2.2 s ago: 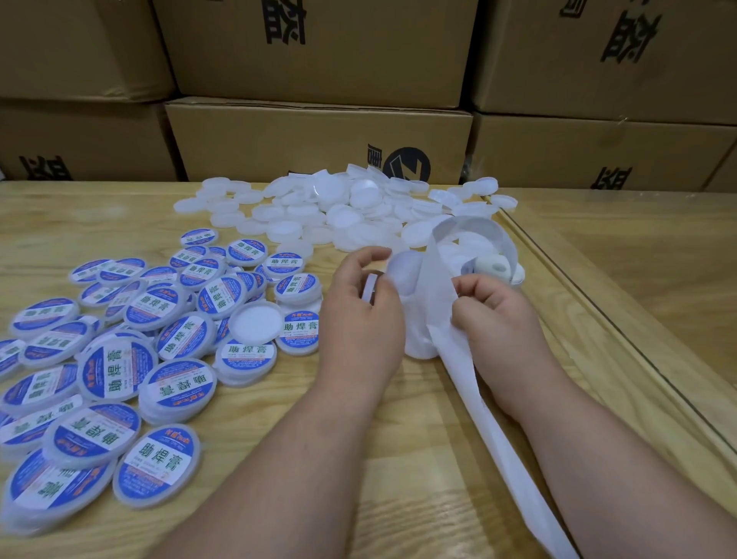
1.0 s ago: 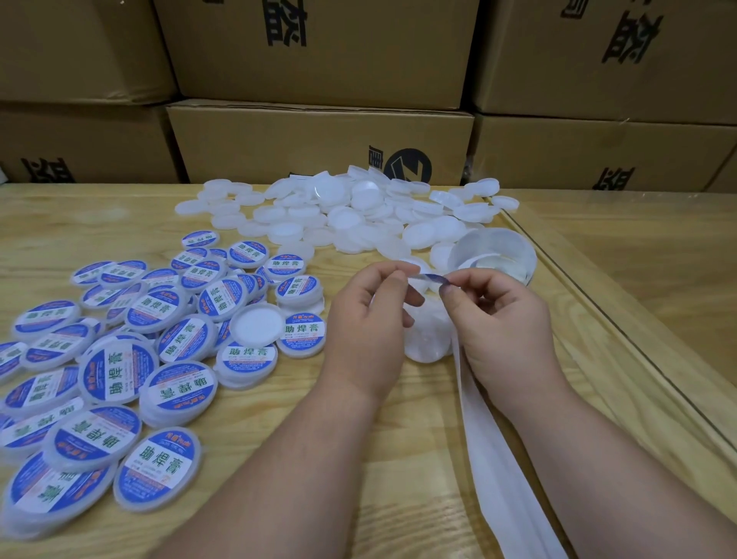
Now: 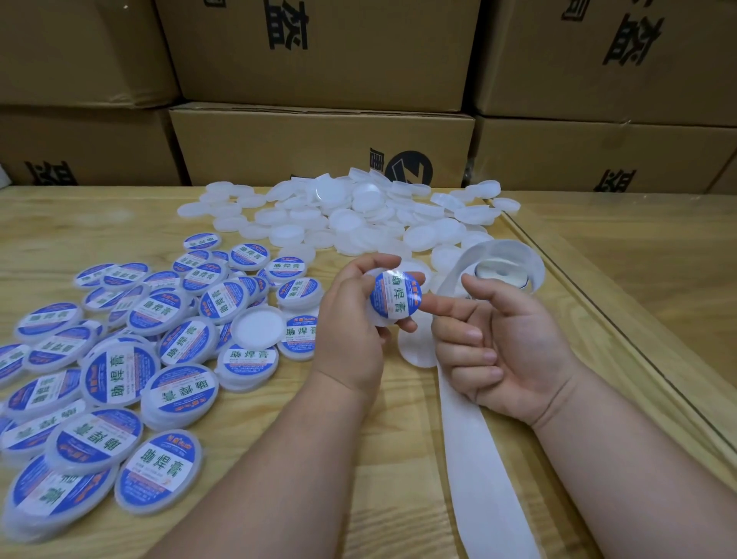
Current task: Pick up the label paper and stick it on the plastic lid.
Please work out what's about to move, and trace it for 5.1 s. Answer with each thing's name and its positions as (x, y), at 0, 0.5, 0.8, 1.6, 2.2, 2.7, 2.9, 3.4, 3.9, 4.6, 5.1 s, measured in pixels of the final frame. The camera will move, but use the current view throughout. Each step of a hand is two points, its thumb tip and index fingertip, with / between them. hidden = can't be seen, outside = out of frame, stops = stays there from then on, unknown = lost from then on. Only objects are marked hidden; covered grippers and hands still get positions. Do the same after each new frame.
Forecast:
round white plastic lid: (390, 296) (390, 297) (389, 296) (374, 279) (305, 267) (271, 312) stops
round blue label sticker: (396, 295) (395, 298) (393, 297) (375, 278) (305, 266) (271, 310) stops
round white plastic lid: (419, 345) (419, 345) (419, 345) (419, 345) (419, 345) (419, 345) (419, 345) (419, 345) (428, 329) (406, 299) (405, 301)
left hand: (372, 283)/(399, 265) (384, 288)/(405, 269) (382, 297)/(406, 268) (342, 245)/(385, 258) (347, 249)/(344, 245) (325, 282)/(366, 256) (349, 282)/(379, 265) (373, 298)/(410, 288) (430, 327)/(422, 271) (414, 299)/(419, 282) (411, 297)/(424, 298)
right hand: (458, 281)/(414, 305) (458, 282)/(411, 307) (457, 281)/(408, 306) (493, 286)/(497, 295) (481, 288)/(479, 305) (472, 284)/(475, 316) (447, 284)/(458, 308) (449, 318)/(447, 296) (476, 316)/(475, 323) (476, 312)/(504, 325) (450, 322)/(433, 337)

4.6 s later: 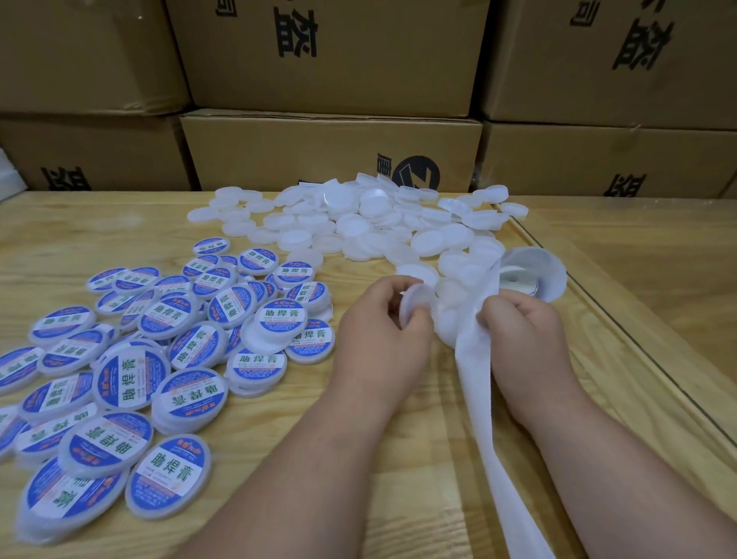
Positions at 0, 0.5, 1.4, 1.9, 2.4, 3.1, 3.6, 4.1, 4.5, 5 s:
label roll with trailing backing strip: (524, 277) (512, 282) (526, 281) (506, 282) (506, 279) (492, 262) (499, 275) stops
round white plastic lid: (415, 305) (414, 308) (401, 305) (401, 301) (416, 312) (384, 300) (386, 299) (401, 297) (402, 309) (407, 305)
round blue label sticker: hidden hidden (487, 285) (470, 296) (447, 298) (423, 292) (433, 298) (458, 272) (417, 301) (410, 305)
left hand: (422, 305)/(427, 288) (420, 303)/(433, 304) (392, 267)/(393, 287) (419, 304)/(416, 289) (448, 295)/(450, 278) (404, 285)/(416, 272) (412, 289)/(428, 282) (379, 263)/(410, 262) (392, 296)/(419, 278) (401, 297)/(421, 275)
right hand: (485, 319)/(513, 332) (459, 329)/(442, 344) (474, 315)/(473, 324) (467, 328)/(491, 338) (448, 314)/(440, 311) (466, 309)/(468, 283) (445, 304)/(453, 301) (470, 287)/(480, 299) (438, 306)/(454, 325) (431, 309)/(441, 329)

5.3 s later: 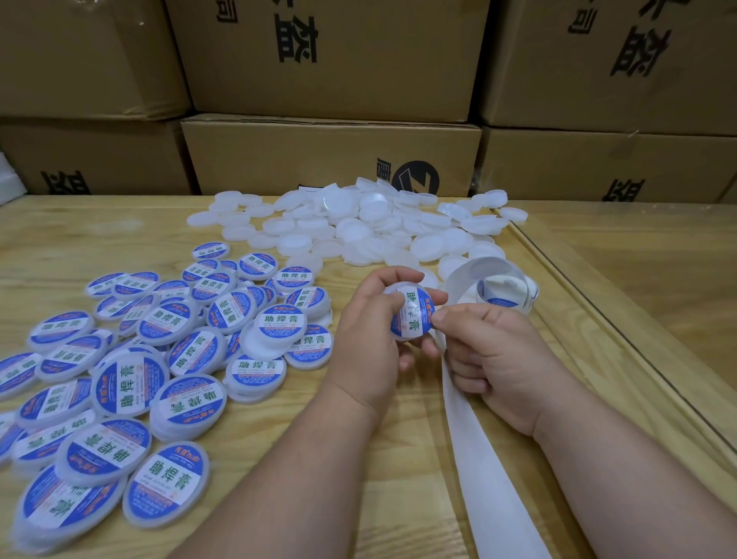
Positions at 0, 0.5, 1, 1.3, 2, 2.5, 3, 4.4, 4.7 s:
round white plastic lid: (409, 311) (393, 300) (390, 294) (373, 282) (272, 304) (278, 324) stops
round blue label sticker: (411, 312) (396, 299) (391, 293) (373, 281) (272, 302) (278, 321) stops
round white plastic lid: hidden hidden hidden (409, 317) (409, 317) (409, 317) (415, 315) (439, 325) (441, 326)
left hand: (407, 305)/(430, 278) (405, 314)/(405, 273) (354, 256)/(398, 267) (392, 268)/(394, 280) (287, 280)/(319, 274) (413, 310)/(436, 284) (426, 328)/(423, 308) (461, 322)/(456, 328) (463, 323)/(456, 323)
right hand: (431, 315)/(440, 340) (438, 312)/(416, 317) (463, 303)/(437, 300) (460, 302)/(439, 300) (465, 306)/(452, 302) (472, 297)/(467, 319) (439, 310)/(451, 301) (459, 290)/(453, 325) (467, 308)/(456, 329)

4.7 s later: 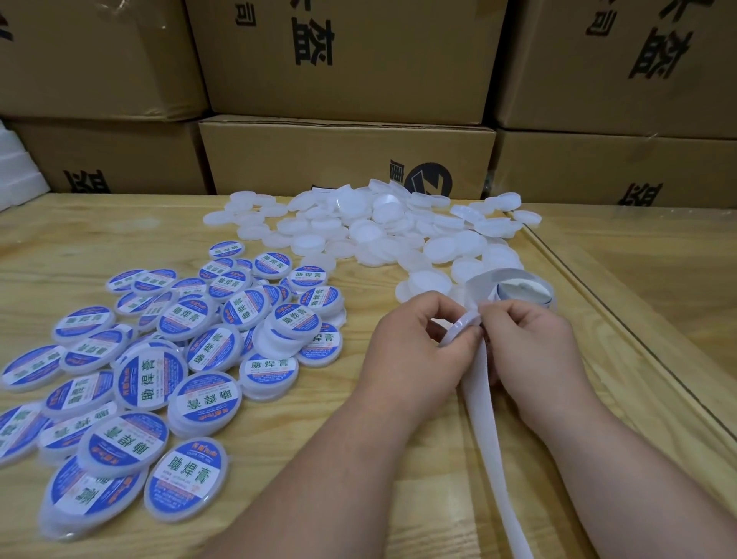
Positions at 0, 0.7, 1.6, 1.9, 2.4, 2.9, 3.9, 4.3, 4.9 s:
round white plastic lid: (459, 327) (447, 331) (425, 311) (424, 315) (432, 321) (418, 315) (401, 306) (404, 308) (405, 318)
round blue label sticker: hidden hidden (467, 277) (476, 288) (479, 299) (457, 298) (448, 307) (456, 305) (471, 274)
left hand: (479, 325)/(471, 325) (461, 331)/(454, 328) (449, 298)/(456, 277) (449, 313)/(463, 290) (473, 306)/(471, 297) (445, 289)/(453, 299) (420, 307)/(443, 295) (423, 309)/(450, 301) (388, 295)/(400, 278)
right hand: (482, 310)/(470, 332) (476, 290)/(465, 322) (474, 336)/(446, 295) (467, 309)/(455, 310) (470, 322)/(447, 321) (474, 335)/(451, 327) (470, 306)/(469, 300) (459, 310)/(470, 285) (473, 292)/(478, 299)

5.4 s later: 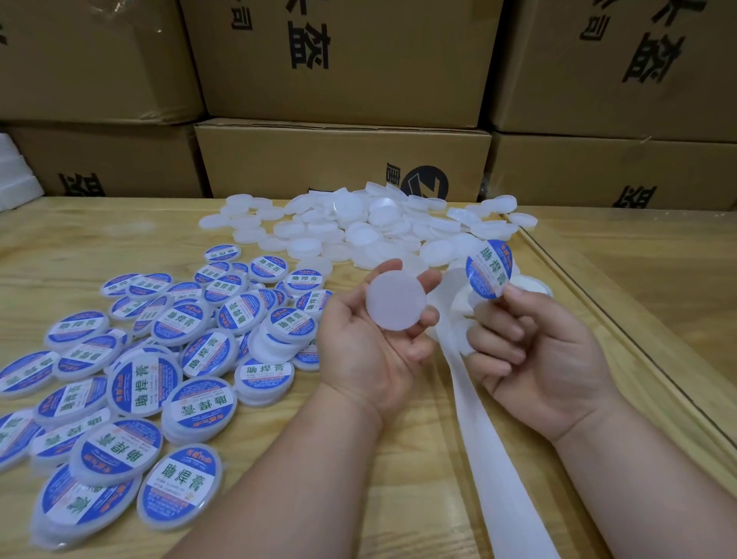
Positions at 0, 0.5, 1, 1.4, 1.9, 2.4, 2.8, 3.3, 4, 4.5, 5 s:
round white plastic lid: (395, 300) (418, 312) (423, 312) (397, 304) (349, 289) (330, 281) (364, 282) stops
round blue label sticker: (489, 270) (424, 310) (426, 312) (399, 303) (349, 288) (330, 278) hidden hidden hidden hidden hidden
round white plastic lid: hidden hidden hidden hidden (477, 343) (477, 343) (477, 343) (477, 343) (472, 354) (450, 341) (449, 336)
round blue label sticker: hidden hidden hidden hidden hidden hidden hidden hidden (525, 327) (502, 326) (497, 315)
left hand: (379, 283)/(406, 266) (404, 293)/(431, 282) (422, 305)/(436, 282) (415, 313)/(409, 276) (306, 280)/(359, 302) (365, 271)/(361, 262) (399, 286)/(417, 268) (441, 321)/(465, 299) (483, 364)/(471, 357) (440, 289)/(453, 312) (465, 321)/(472, 297)
right hand: (496, 291)/(515, 312) (445, 320)/(446, 346) (446, 321)/(450, 348) (446, 323)/(413, 321) (521, 291)/(507, 311) (483, 309)/(492, 292) (503, 314)/(492, 304) (538, 324)/(519, 313) (513, 336)/(518, 299) (486, 355)/(478, 310) (495, 305)/(488, 312)

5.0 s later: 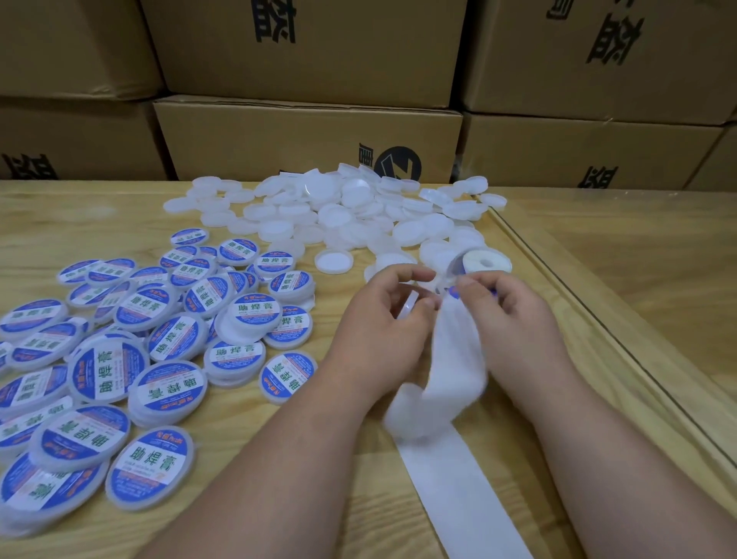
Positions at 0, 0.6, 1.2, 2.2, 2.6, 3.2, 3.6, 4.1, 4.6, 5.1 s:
round white plastic lid: (409, 304) (400, 303) (402, 299) (384, 292) (400, 296) (381, 291) (356, 282) (370, 286) (378, 297) (391, 288)
round blue label sticker: (463, 289) (452, 287) (451, 271) (424, 283) (431, 272) (416, 276) (398, 268) (413, 283) (432, 261) (413, 284)
left hand: (432, 295)/(439, 272) (417, 302)/(437, 285) (435, 291)/(422, 243) (410, 281)/(415, 263) (421, 287)/(432, 275) (398, 276)/(406, 265) (370, 273)/(388, 258) (387, 287)/(407, 278) (353, 273)/(375, 258) (363, 256)/(397, 253)
right hand: (460, 280)/(455, 287) (469, 322)/(475, 283) (462, 284)/(430, 310) (425, 299)/(424, 313) (434, 290)/(433, 299) (445, 311)/(434, 294) (455, 290)/(466, 273) (434, 286)/(432, 276) (450, 277)/(449, 279) (434, 289)/(441, 302)

